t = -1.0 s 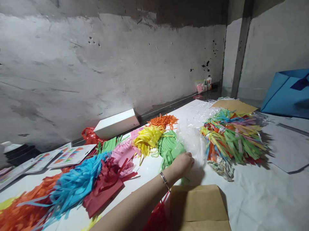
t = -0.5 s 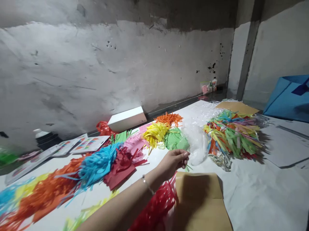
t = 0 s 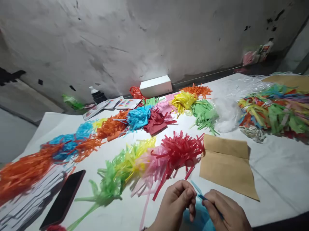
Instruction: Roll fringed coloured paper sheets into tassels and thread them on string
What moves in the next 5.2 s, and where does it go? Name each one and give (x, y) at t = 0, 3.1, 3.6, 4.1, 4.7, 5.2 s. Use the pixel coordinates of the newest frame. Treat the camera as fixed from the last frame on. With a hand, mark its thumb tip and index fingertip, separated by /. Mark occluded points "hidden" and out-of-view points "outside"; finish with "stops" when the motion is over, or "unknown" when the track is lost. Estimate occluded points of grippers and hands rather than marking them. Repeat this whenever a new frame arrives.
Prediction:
blue paper tassel: (202, 215) hidden hidden (206, 144) (206, 144) (185, 139)
blue paper tassel: hidden (73, 135) (58, 132) (137, 169) (196, 147) (178, 144)
red paper tassel: (181, 152) (181, 152) (181, 152) (181, 152) (181, 152) (167, 149)
left hand: (194, 188)/(194, 197) (81, 135)/(78, 135) (44, 122)/(48, 122) (135, 169)/(141, 163) (167, 191)/(172, 187) (155, 173)/(170, 163)

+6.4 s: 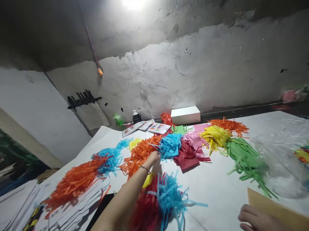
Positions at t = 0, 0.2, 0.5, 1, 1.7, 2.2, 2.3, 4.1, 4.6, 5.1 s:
orange paper tassel: (131, 167) (131, 167) (131, 167) (131, 167) (131, 167) (131, 167) (131, 167) (137, 172) (134, 171) (174, 182)
orange fringed paper sheet: hidden hidden hidden hidden (147, 153) (143, 157) (143, 157) (168, 155) (179, 177) (198, 215)
left hand: (166, 153)/(165, 151) (168, 152)/(167, 151) (163, 154)/(162, 153) (144, 157)/(143, 156) (143, 157)/(144, 156) (142, 159)/(142, 157) (143, 162)/(142, 160) (145, 155)/(144, 153) (136, 165)/(134, 163) (171, 202)/(172, 188)

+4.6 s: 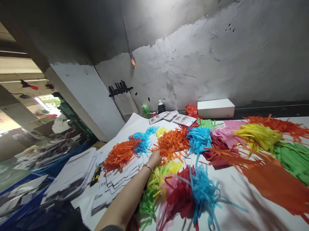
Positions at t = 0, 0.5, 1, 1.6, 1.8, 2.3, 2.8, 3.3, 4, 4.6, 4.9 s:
orange paper tassel: (164, 156) (208, 175) (215, 175) stops
orange fringed paper sheet: (215, 172) (241, 217) outside outside outside outside outside outside outside outside outside
left hand: (166, 151)/(164, 148) (207, 194)/(208, 180) outside outside outside outside outside outside outside outside outside

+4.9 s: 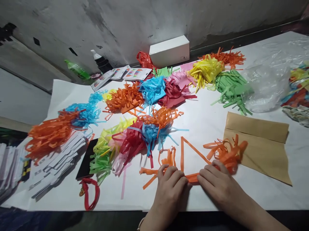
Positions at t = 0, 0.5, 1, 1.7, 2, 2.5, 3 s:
orange fringed paper sheet: (193, 178) (198, 176) (194, 177) (199, 182) stops
left hand: (190, 180)/(189, 183) (182, 175)/(184, 179) (186, 177)/(191, 181) (187, 180)/(191, 184) (186, 181)/(190, 185) (184, 179)/(188, 186) (190, 182)/(195, 187)
right hand: (205, 179)/(201, 184) (213, 167)/(212, 170) (201, 176)/(198, 181) (221, 184)/(208, 181) (220, 181)/(212, 184) (218, 176)/(214, 183) (211, 182)/(203, 183)

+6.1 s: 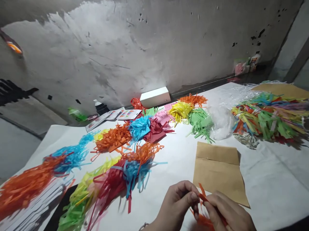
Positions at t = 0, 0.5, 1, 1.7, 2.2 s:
orange fringed paper sheet: (204, 202) (195, 217) (194, 225) (193, 226) outside
left hand: (198, 193)/(199, 199) (188, 205)/(189, 212) (185, 217)/(188, 226) (187, 223)/(192, 226) (184, 228)/outside

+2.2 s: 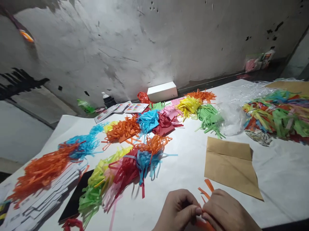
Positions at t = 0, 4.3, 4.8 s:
white string: hidden (202, 158) (200, 152)
right hand: (207, 211)/(208, 222) (250, 171)/(254, 178) (284, 136)/(285, 142)

